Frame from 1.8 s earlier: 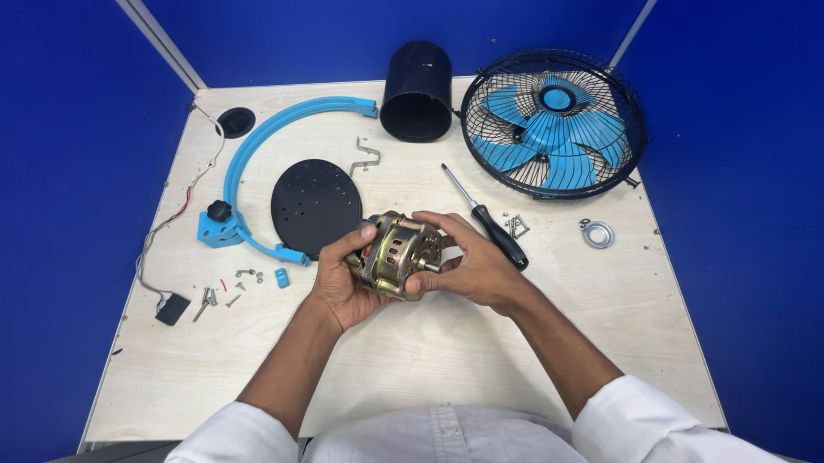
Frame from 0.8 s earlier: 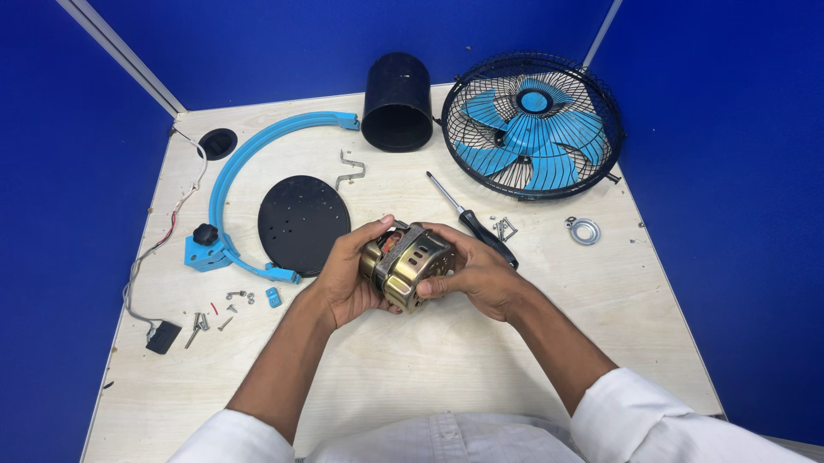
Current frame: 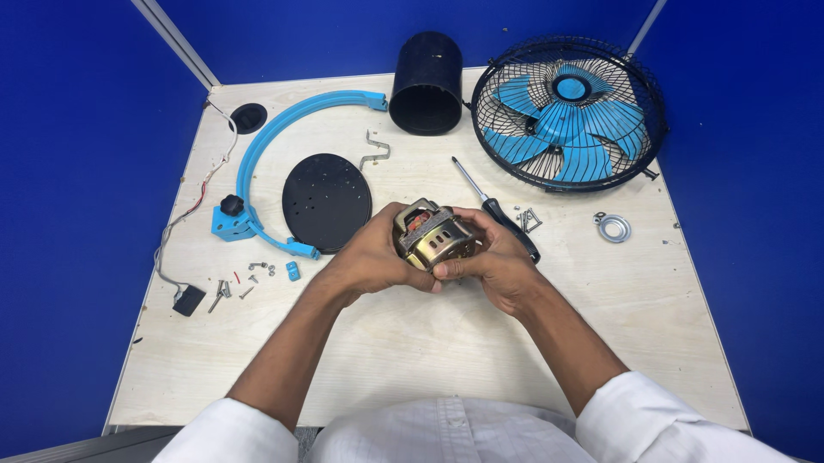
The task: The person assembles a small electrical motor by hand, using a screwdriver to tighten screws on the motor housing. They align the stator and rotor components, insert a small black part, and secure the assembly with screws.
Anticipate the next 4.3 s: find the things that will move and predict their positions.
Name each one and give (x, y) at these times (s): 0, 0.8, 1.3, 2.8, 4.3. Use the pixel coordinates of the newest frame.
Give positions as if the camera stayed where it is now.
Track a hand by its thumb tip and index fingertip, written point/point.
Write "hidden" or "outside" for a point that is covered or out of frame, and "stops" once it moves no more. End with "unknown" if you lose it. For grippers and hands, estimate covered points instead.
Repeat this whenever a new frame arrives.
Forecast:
brass-colored electric motor: (434, 239) (445, 205) (445, 207) (446, 209) (439, 206)
left hand: (435, 294)/(416, 217) (439, 247)/(425, 176) (440, 251)/(418, 178) (438, 241)/(446, 185) (435, 225)/(444, 182)
right hand: (438, 273)/(446, 214) (538, 216)/(538, 207) (535, 232)/(532, 214) (469, 214)/(463, 208) (465, 215)/(457, 211)

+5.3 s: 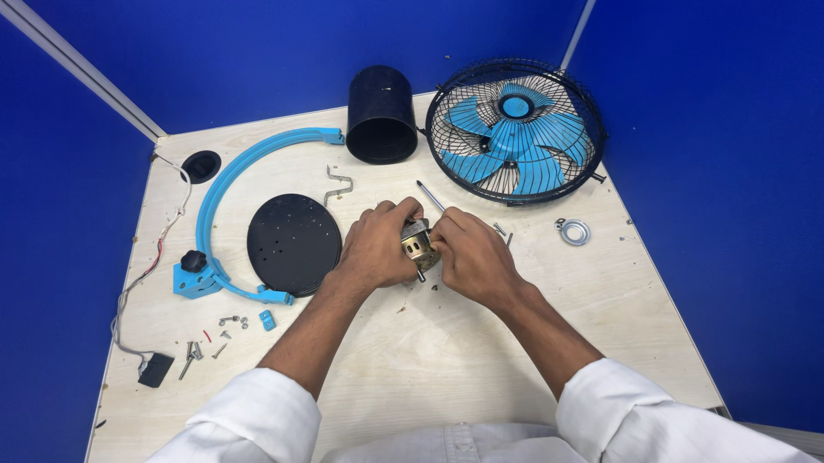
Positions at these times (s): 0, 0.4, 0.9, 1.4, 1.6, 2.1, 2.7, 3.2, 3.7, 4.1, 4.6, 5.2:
long silver screw: hidden hidden hidden hidden hidden (492, 239) (462, 236) (435, 233) (430, 235) (428, 233) stops
left hand: (409, 274)/(416, 219) (408, 279)/(413, 220) (412, 276)/(413, 217) (431, 241)/(418, 221) (431, 238)/(420, 219) (422, 248)/(426, 225) (424, 254)/(430, 232) (424, 255)/(424, 223) (423, 251)/(422, 207) (423, 252)/(416, 192) (420, 252)/(425, 214) (424, 247)/(417, 219)
right hand: (435, 243)/(437, 244) (432, 241)/(432, 243) (432, 239)/(429, 231) (438, 233)/(432, 233) (438, 235)/(435, 234) (505, 233)/(500, 229) (487, 233)/(483, 230) (441, 222)/(437, 219) (433, 217)/(430, 218) (434, 221)/(427, 221) (436, 221)/(427, 215) (442, 224)/(436, 209)

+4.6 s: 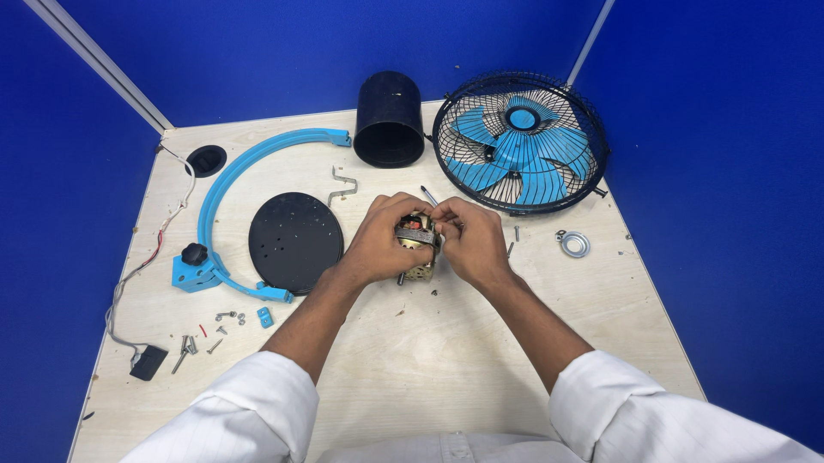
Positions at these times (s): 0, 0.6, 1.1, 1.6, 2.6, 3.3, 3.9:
black-handled screwdriver: (433, 199) (433, 199) (471, 241) (508, 251) (514, 288) (505, 272) (503, 261)
left hand: (426, 254)/(432, 217) (430, 249)/(424, 221) (432, 241)/(419, 215) (435, 227)/(414, 215) (439, 260)/(414, 212) (426, 250)/(403, 214) (423, 248)/(397, 210)
right hand: (442, 224)/(434, 218) (449, 228)/(443, 213) (480, 278)/(492, 250) (530, 271)/(520, 267) (551, 308)/(530, 303) (525, 302)/(523, 285) (554, 256)/(528, 275)

